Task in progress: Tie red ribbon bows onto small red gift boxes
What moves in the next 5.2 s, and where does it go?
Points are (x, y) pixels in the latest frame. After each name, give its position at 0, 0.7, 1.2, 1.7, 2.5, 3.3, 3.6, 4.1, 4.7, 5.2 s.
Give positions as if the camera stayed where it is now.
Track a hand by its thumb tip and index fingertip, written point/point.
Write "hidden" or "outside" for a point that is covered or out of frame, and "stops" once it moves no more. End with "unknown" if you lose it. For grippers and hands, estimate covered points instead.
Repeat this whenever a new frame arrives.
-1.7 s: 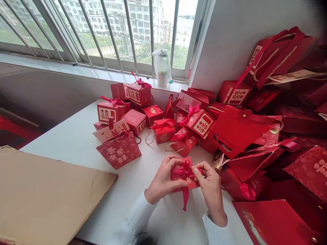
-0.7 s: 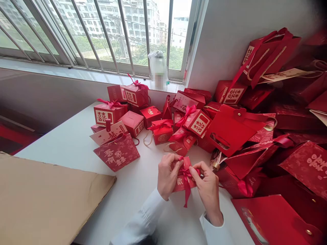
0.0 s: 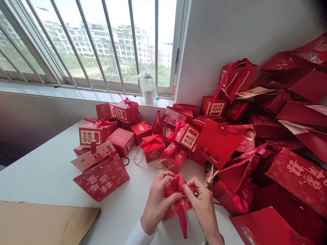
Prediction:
small red gift box with ribbon bow: (176, 198) (176, 197) (177, 197) (173, 189) (173, 191) (172, 191) (171, 192) stops
left hand: (179, 194)/(180, 188) (178, 190)/(179, 186) (178, 184)/(179, 187) (170, 177)/(171, 177) (168, 179)/(172, 180) (173, 182)/(163, 167) (173, 194)/(167, 171) (160, 193)/(158, 192) (158, 197)/(153, 210) (154, 194)/(149, 208)
right hand: (183, 185)/(185, 194) (182, 183)/(184, 191) (182, 182)/(183, 191) (176, 174)/(178, 177) (180, 177)/(184, 177) (179, 178)/(184, 177) (179, 179)/(184, 176) (179, 178)/(183, 176) (179, 179)/(181, 179) (178, 179)/(182, 183)

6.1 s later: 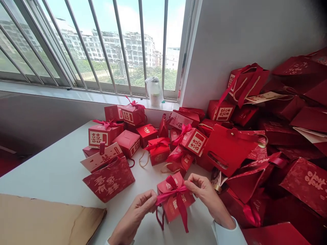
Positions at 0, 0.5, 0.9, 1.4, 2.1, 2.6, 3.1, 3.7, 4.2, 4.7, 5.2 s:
small red gift box with ribbon bow: (175, 197) (175, 198) (176, 197) (177, 197) (177, 199) (179, 199) (179, 198) (177, 199) (177, 199) (183, 196) (182, 197)
left hand: (159, 193)/(154, 207) (158, 196)/(152, 210) (156, 200)/(153, 208) (149, 199)/(154, 204) (155, 201)/(165, 199) (174, 200)/(178, 197) (174, 195)/(178, 194) (164, 193)/(158, 200) (162, 193)/(157, 194) (181, 191)/(182, 192) (179, 191)/(181, 194)
right hand: (184, 180)/(191, 190) (183, 179)/(192, 189) (183, 182)/(193, 190) (182, 184)/(193, 191) (182, 185)/(194, 192) (182, 185)/(192, 191) (182, 184)/(193, 190) (182, 185)/(192, 190) (182, 185)/(191, 189) (185, 179)/(194, 188) (191, 179)/(191, 179)

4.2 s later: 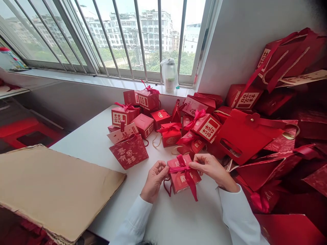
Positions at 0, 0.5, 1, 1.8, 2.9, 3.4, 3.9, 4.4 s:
left hand: (170, 166)/(166, 168) (187, 167)/(188, 168) (185, 168)/(187, 170) (184, 163)/(182, 154) (182, 153)/(177, 163) (179, 153)/(173, 163) (181, 156)/(176, 164) (179, 154)/(175, 164)
right hand: (189, 163)/(197, 168) (192, 158)/(200, 167) (197, 158)/(198, 160) (196, 184)/(200, 189) (191, 166)/(191, 169) stops

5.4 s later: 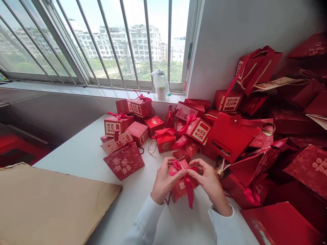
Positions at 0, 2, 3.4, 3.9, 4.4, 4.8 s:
small red gift box with ribbon bow: (182, 180) (176, 185) outside hidden hidden hidden
left hand: (185, 171)/(178, 162) (182, 175)/(176, 164) outside unknown

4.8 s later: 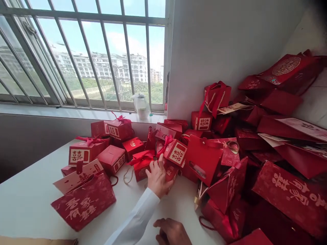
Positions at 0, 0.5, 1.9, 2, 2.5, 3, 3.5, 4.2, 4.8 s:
small red gift box with ribbon and gold cord: (168, 173) (166, 201) (169, 222) (168, 222) (166, 225) (170, 226) (171, 227) (177, 222) (176, 220)
left hand: (173, 178)/(164, 155) (159, 209)/(167, 173) (169, 204)/(165, 207) (167, 208)/(164, 210) (160, 203)/(159, 211) (171, 217)/(170, 217) (180, 225)/(174, 208) (129, 209)/(126, 210) (166, 207)/(165, 213)
right hand: (160, 235)/(154, 227) (182, 212)/(187, 198) (179, 209)/(177, 205) (180, 208)/(177, 210) (181, 207)/(178, 211) (184, 199)/(180, 199) (208, 197)/(208, 193) (205, 240)/(205, 235) (191, 219)/(184, 217)

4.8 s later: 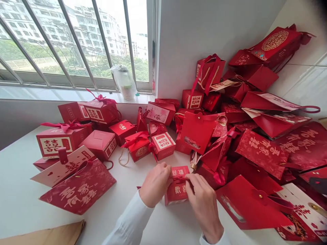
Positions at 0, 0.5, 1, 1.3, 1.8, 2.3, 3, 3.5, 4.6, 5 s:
small red gift box with ribbon and gold cord: (177, 185) (159, 180) (158, 180) (158, 179) (156, 181) (156, 181) (157, 180) (159, 175) (161, 176) (161, 177)
left hand: (168, 177)/(169, 182) (149, 175)/(147, 178) (155, 172)/(145, 180) (151, 175)/(147, 176) (150, 177)/(149, 177) (146, 170)/(153, 173) (144, 168)/(151, 170) (143, 165)/(148, 169) (157, 170)/(155, 174) (159, 169)/(152, 176)
right hand: (191, 181)/(185, 181) (174, 173)/(168, 174) (175, 176)/(168, 176) (175, 179)/(169, 179) (165, 174)/(165, 176) (165, 173)/(166, 175) (164, 167)/(166, 165) (170, 168)/(168, 161) (172, 171)/(166, 161) (171, 172)/(167, 161)

